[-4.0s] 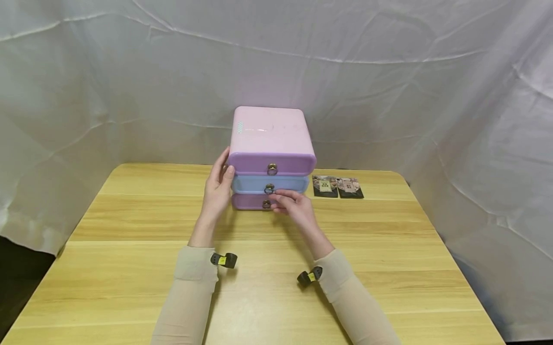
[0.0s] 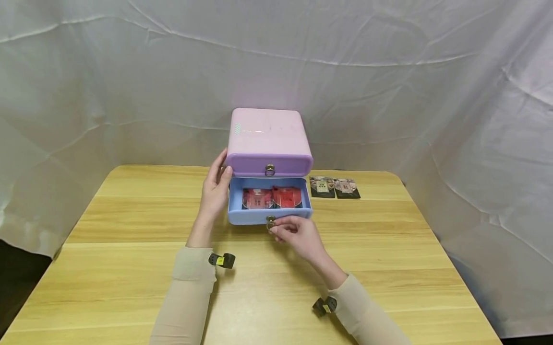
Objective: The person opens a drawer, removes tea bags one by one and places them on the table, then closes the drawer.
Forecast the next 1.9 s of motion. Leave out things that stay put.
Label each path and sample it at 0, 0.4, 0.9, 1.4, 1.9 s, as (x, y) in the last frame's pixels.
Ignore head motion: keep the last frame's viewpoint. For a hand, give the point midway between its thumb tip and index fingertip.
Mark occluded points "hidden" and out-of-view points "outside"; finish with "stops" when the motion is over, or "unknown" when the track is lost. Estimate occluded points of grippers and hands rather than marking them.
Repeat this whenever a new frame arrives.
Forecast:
right hand: (274, 229) (275, 230) (278, 229) (284, 222) (288, 204)

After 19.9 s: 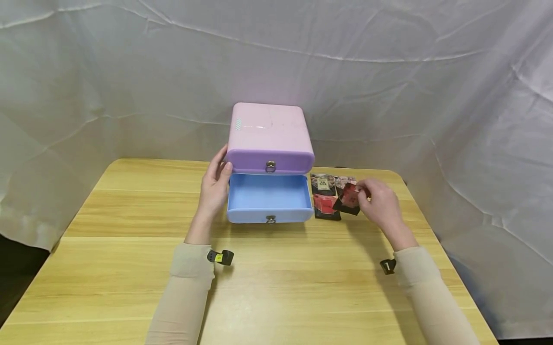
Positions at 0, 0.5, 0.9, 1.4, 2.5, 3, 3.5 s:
pinkish red and black tea bag: (348, 198) (354, 206) stops
right hand: (362, 189) (360, 196) (359, 196) (355, 195) (356, 200) (359, 197) (356, 189)

